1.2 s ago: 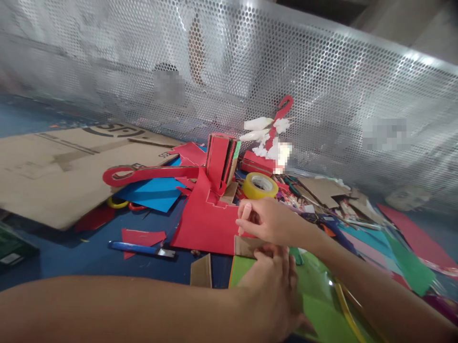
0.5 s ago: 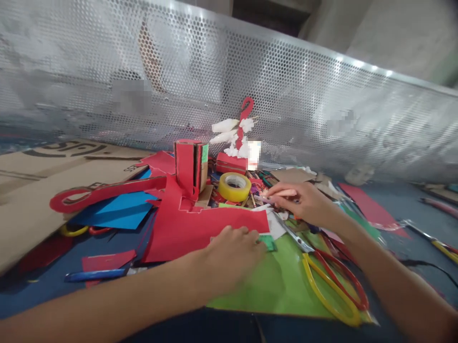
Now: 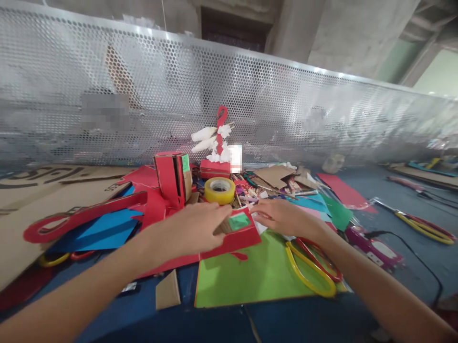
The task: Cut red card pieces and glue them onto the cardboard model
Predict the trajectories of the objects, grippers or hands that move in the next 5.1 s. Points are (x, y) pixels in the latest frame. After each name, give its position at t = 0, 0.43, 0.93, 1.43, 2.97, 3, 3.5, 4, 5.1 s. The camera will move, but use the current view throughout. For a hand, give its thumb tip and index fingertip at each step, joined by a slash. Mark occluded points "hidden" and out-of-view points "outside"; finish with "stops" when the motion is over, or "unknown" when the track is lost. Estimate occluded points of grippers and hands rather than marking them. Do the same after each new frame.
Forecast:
red card sheet with traced outline: (208, 246) (198, 242) (205, 242) (249, 185) (217, 180) (216, 179) (222, 180) (224, 181) (228, 169)
pink pen: (250, 207) (262, 228) stops
cardboard strip with green end: (230, 225) (169, 225) (112, 224) (131, 239) (121, 245) stops
left hand: (219, 233)/(223, 228) (157, 225)/(161, 224) (157, 208)/(149, 211) (164, 215)/(155, 213) (217, 196)/(213, 200) (217, 196)/(213, 201) (216, 200)/(210, 204) (213, 206)/(211, 205) (211, 204)/(211, 199)
right hand: (255, 217)/(248, 215) (237, 219)/(234, 211) (235, 217)/(237, 216) (263, 189)/(269, 187) (227, 167)/(219, 159) (228, 166)/(219, 158) (234, 171)/(229, 159) (237, 172)/(232, 160) (241, 167)/(238, 155)

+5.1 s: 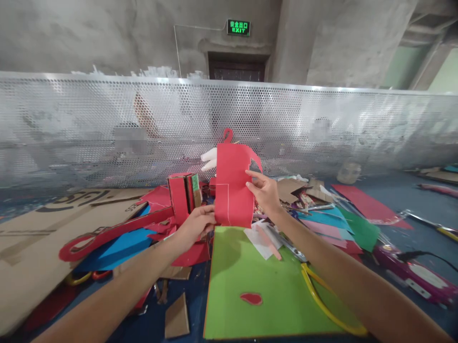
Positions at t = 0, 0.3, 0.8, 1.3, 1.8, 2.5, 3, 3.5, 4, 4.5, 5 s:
red card sheet with traced outline: (234, 186) (234, 190) (234, 191) (236, 196) (235, 195) (234, 194) (234, 192) (234, 195) (234, 194) stops
left hand: (220, 221)/(220, 217) (216, 207)/(219, 211) (227, 210)/(214, 220) (227, 216)/(215, 222) (226, 219)/(216, 219) (225, 212)/(215, 220) (225, 208)/(216, 220) (226, 215)/(213, 223) (225, 214)/(217, 216) (222, 206)/(218, 212) (218, 204)/(216, 210)

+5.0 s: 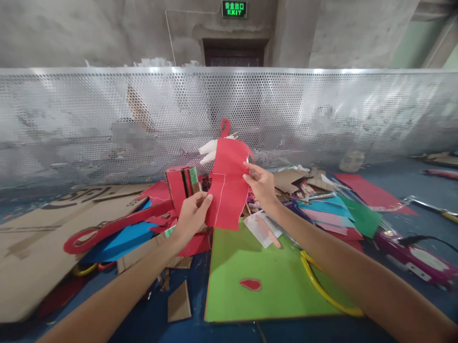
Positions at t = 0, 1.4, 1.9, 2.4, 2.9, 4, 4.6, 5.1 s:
left hand: (215, 196)/(214, 201) (208, 192)/(208, 204) (207, 190)/(204, 207) (207, 192)/(209, 204) (199, 187)/(204, 204) (223, 208)/(215, 209) (223, 206)/(208, 210) (221, 201)/(211, 210)

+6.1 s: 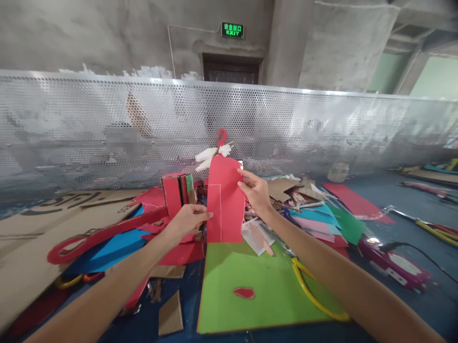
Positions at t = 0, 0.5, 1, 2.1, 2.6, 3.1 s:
red card sheet with traced outline: (225, 199) (225, 200) (222, 200) (225, 199) (222, 184) (219, 194)
left hand: (217, 216)/(204, 220) (217, 218)/(204, 222) (215, 208)/(202, 216) (215, 217)/(206, 219) (223, 207)/(202, 174) (219, 215)/(217, 199)
right hand: (239, 184)/(236, 171) (238, 184)/(236, 171) (238, 183)/(235, 170) (239, 183)/(237, 170) (241, 173)/(240, 155) (273, 233)/(261, 215)

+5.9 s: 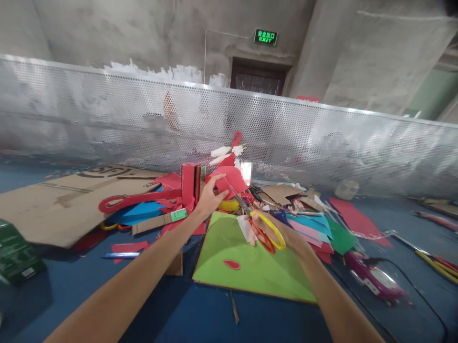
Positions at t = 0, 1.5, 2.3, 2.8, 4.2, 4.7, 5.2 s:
scissors with yellow and red handles: (258, 222) (259, 223) (261, 223) (262, 223) (267, 223) stops
right hand: (249, 218)/(242, 222) (248, 220)/(254, 228) (251, 219)/(247, 222) (251, 220)/(252, 225) (258, 219)/(251, 220) (261, 220)/(252, 220) (257, 222)/(255, 225)

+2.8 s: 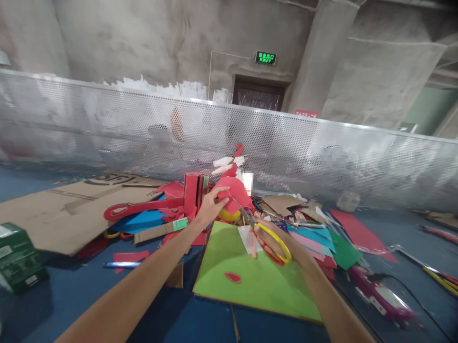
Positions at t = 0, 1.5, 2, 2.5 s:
right hand: (253, 230)/(254, 236) (261, 230)/(253, 231) (263, 231)/(254, 231) (260, 233)/(257, 236)

